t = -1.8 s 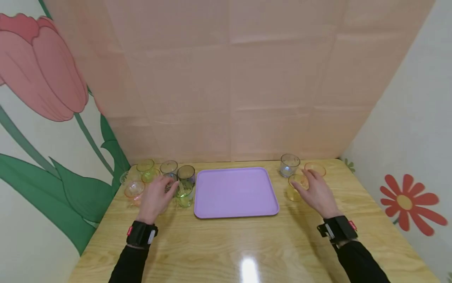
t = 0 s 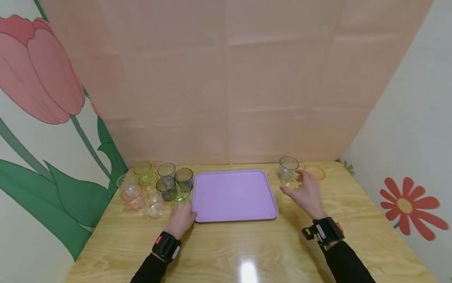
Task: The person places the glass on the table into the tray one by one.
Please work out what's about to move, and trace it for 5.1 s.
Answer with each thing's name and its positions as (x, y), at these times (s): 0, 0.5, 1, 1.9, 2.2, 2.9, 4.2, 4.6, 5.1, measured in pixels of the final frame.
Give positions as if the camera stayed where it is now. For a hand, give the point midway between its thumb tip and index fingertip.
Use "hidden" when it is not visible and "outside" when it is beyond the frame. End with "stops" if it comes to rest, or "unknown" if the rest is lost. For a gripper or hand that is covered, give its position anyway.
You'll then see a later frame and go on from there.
yellow tinted glass: (290, 182) (272, 181) (266, 179) (260, 175) stops
right hand: (300, 179) (282, 176) (275, 173) (270, 169) (269, 168) (268, 166) (270, 167) (272, 168) (278, 168)

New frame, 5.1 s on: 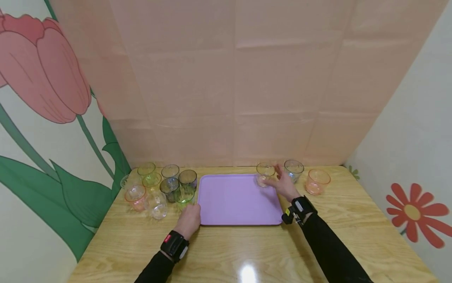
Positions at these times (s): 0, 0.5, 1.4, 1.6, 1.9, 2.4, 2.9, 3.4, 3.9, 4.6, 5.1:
pink tinted glass: (317, 182) (317, 182) (317, 182) (317, 182) (317, 182) (317, 182) (317, 182) (317, 182) (316, 183) (315, 184) (307, 185)
right hand: (282, 171) (292, 169) (314, 178) (322, 180) (333, 181) (339, 181) (335, 178) (333, 177) (330, 177) (326, 177) (314, 176)

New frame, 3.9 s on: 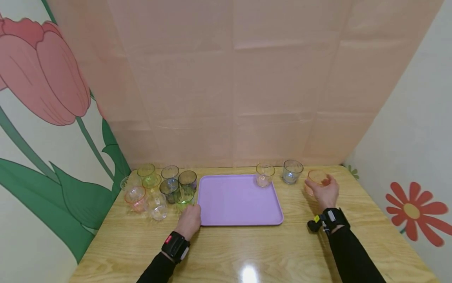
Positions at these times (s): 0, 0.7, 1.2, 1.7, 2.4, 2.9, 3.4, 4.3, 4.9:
pink tinted glass: (316, 182) (315, 183) (306, 184) (295, 185) (283, 187) (277, 188) (271, 190) stops
right hand: (330, 177) (325, 176) (314, 175) (301, 176) (290, 179) (283, 181) (279, 185) stops

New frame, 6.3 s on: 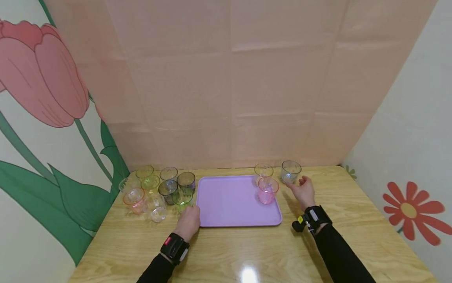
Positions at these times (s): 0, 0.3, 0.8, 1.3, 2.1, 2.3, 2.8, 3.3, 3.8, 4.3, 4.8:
blue tinted glass: (290, 172) (290, 172) (290, 172) (290, 172) (290, 174) (291, 175) (293, 178) (293, 183) (290, 190) (285, 198) (282, 201)
right hand: (307, 179) (308, 175) (307, 172) (306, 168) (302, 168) (302, 168) (302, 171) (301, 175) (297, 185) (291, 192) (288, 195)

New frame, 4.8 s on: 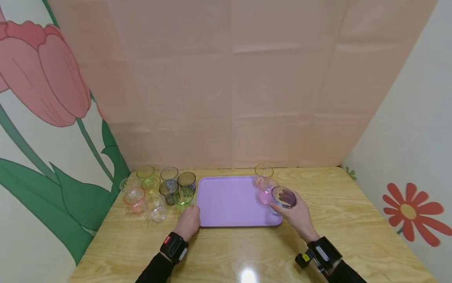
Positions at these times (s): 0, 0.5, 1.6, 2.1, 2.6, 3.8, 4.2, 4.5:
blue tinted glass: (282, 201) (279, 205) (273, 208) stops
left hand: (208, 216) (208, 216) (208, 216) (208, 216) (208, 217) (208, 217) (207, 216) (199, 210)
right hand: (288, 196) (287, 202) (283, 207) (286, 207) (294, 207) (287, 206) stops

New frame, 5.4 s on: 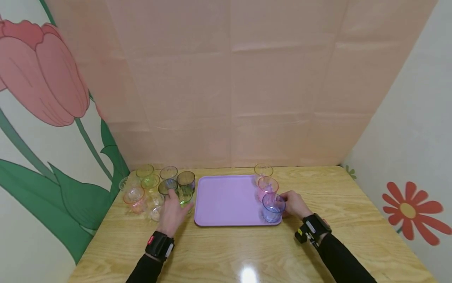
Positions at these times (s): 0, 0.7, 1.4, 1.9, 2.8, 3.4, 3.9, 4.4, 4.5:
green tinted glass: (184, 197) (184, 196) (185, 196) (188, 197) (207, 189) (220, 187) (227, 182) (230, 179) (232, 179)
left hand: (196, 199) (197, 197) (196, 197) (199, 195) (220, 184) (236, 182) (242, 177) (246, 175) (247, 174)

